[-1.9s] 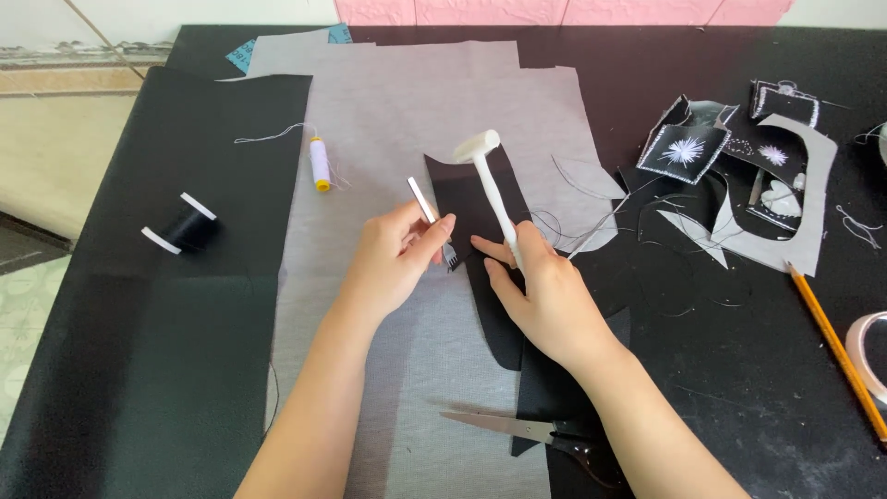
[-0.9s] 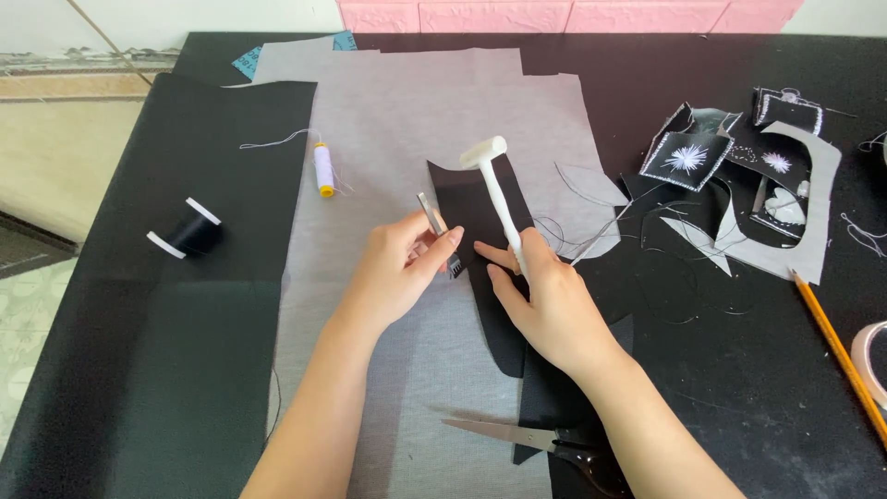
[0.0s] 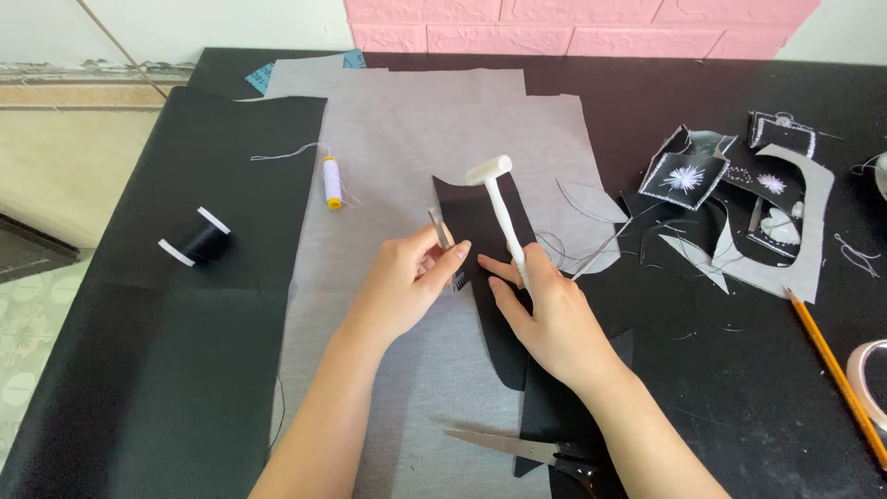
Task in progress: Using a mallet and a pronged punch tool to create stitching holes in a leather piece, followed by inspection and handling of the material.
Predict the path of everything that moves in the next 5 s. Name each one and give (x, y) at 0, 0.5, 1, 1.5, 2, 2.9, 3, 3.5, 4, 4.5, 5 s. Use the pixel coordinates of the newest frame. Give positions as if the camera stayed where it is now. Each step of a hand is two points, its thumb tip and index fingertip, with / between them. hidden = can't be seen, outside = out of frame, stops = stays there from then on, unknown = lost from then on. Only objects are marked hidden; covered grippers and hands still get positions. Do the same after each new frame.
white mallet: (503, 219) (539, 200) (522, 223) (532, 230) (553, 224) (521, 254) (564, 200) (553, 211) (570, 203) (523, 243) (552, 226)
metal pronged punch: (448, 248) (458, 241) (464, 245) (469, 244) (464, 249) stops
left hand: (464, 251)/(458, 268) (467, 261)/(453, 276) (476, 260)/(443, 283) (476, 259)/(438, 283) (474, 259)/(438, 284) (475, 263)/(446, 287) (475, 261)/(444, 285) stops
right hand: (494, 282)/(510, 292) (565, 251)/(538, 264) (584, 280)/(561, 291) (584, 292)/(576, 319) (601, 295)/(580, 315) (558, 306)/(575, 338) (605, 296)/(585, 299) (597, 303)/(591, 310) (625, 302)/(601, 297) (573, 311)/(578, 327) (602, 318)/(600, 310)

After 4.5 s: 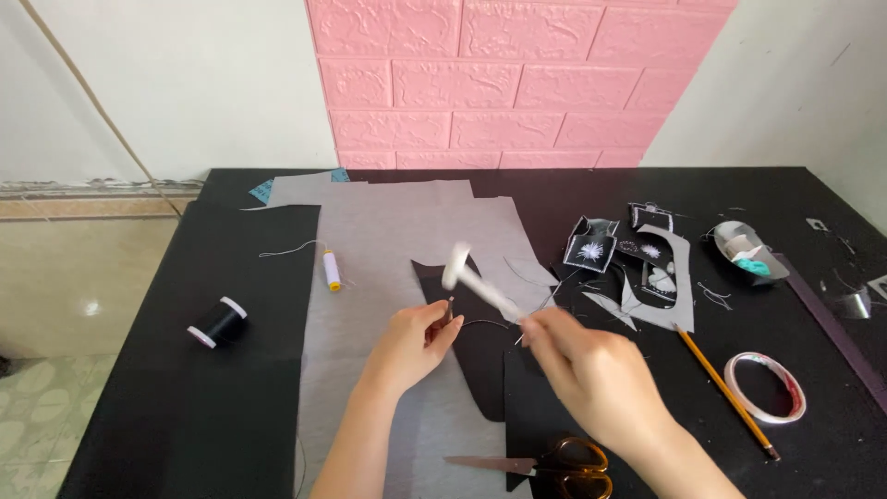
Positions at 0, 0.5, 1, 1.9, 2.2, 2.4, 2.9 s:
white mallet: (492, 295) (509, 281) (493, 317) (518, 290) (565, 301) (562, 337) (494, 317)
metal pronged punch: (450, 312) (450, 312) (452, 314) (452, 314) (451, 309) (443, 298) (396, 289)
left hand: (457, 320)/(434, 341) (457, 320)/(429, 340) (458, 321)/(430, 340) (458, 321)/(429, 339) (460, 319)/(434, 338) (458, 305)/(439, 330) (415, 283)/(421, 296)
right hand: (530, 336)/(535, 348) (548, 335)/(546, 333) (522, 358)/(539, 365) (551, 351)/(553, 353) (592, 355)/(583, 359) (574, 374)/(579, 374) (502, 349)/(502, 352)

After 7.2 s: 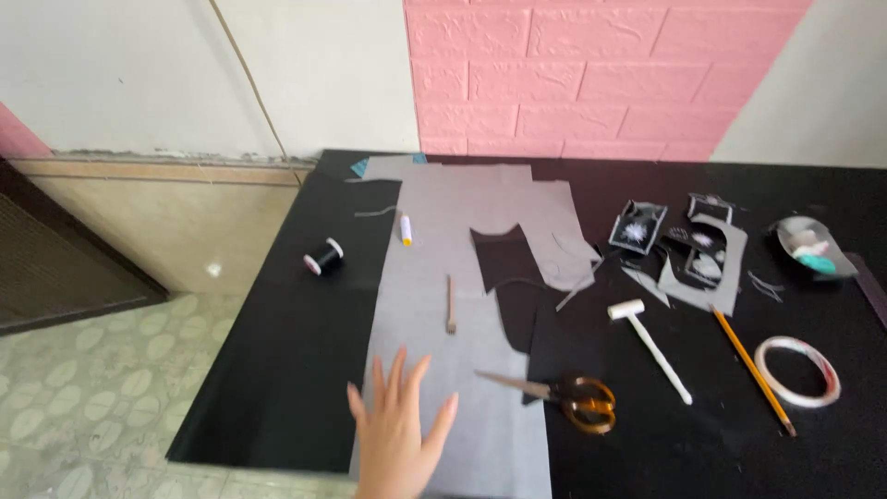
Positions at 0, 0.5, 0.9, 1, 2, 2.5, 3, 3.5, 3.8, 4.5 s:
left hand: (453, 402)/(428, 363) (433, 317)/(420, 287) (423, 325)/(405, 295) (426, 324)/(408, 293) (468, 288)/(457, 260) (465, 280)/(450, 251) (461, 275)/(441, 246) (463, 275)/(437, 242) (464, 279)/(435, 240) (467, 287)/(428, 230)

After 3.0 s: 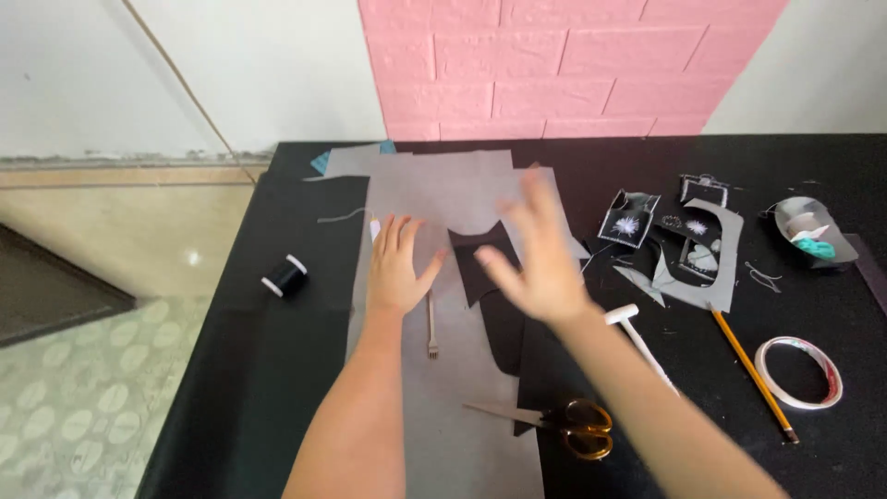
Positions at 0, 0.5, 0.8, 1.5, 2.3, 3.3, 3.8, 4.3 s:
left hand: (444, 253)/(421, 223) (446, 253)/(416, 220) (448, 256)/(414, 217) (452, 264)/(405, 207) (442, 252)/(366, 210) (450, 265)/(446, 256) (466, 285)/(456, 281) (490, 288)/(488, 292)
right hand: (484, 247)/(511, 191) (462, 256)/(477, 214) (456, 265)/(481, 210) (461, 277)/(498, 201) (464, 270)/(516, 190) (580, 291)/(583, 280) (550, 311)/(549, 284) (547, 318)/(542, 294)

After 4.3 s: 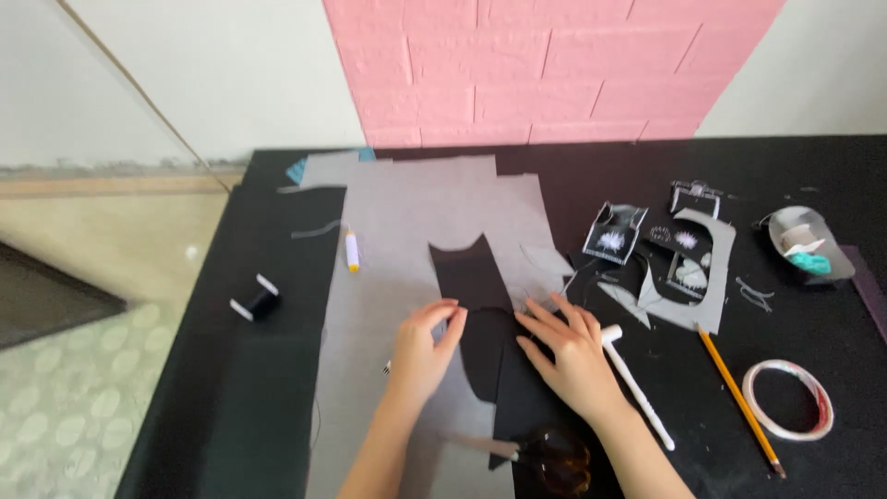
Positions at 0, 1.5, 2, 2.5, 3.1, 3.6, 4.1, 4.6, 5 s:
left hand: (462, 313)/(461, 316) (450, 311)/(447, 300) (443, 312)/(439, 286) (398, 326)/(418, 287) (460, 320)/(459, 299) (485, 304)/(461, 281) (488, 292)/(447, 280) (491, 290)/(447, 290) (479, 293)/(456, 283)
right hand: (522, 343)/(517, 317) outside unknown

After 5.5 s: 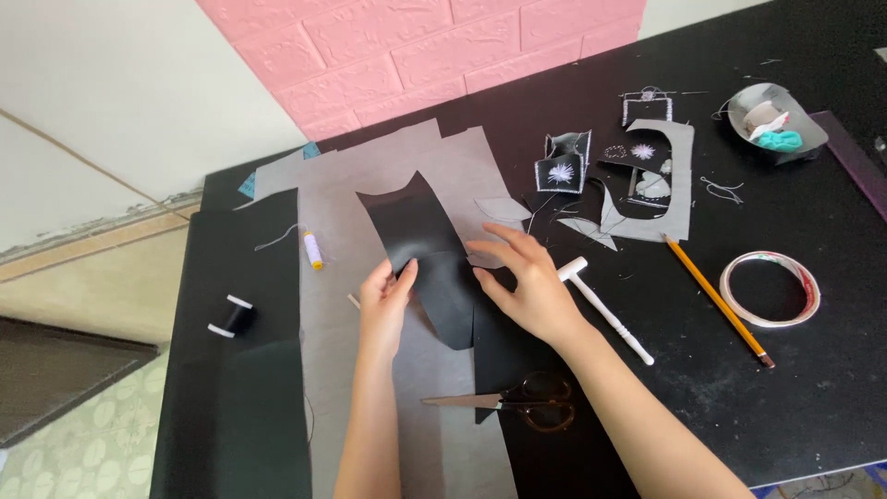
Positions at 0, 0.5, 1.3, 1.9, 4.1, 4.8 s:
curved black leather piece with thread: (431, 258) (418, 253) (377, 268) (354, 268) (393, 262) (450, 262)
left hand: (410, 270)/(407, 258) (401, 270)/(395, 248) (356, 275)/(357, 259) (345, 279)/(344, 267) (351, 277)/(351, 259) (424, 263)/(422, 254)
right hand: (479, 273)/(469, 241) (505, 250)/(494, 233) (652, 196)/(633, 180) (670, 217)/(667, 196) outside (488, 256)/(475, 256)

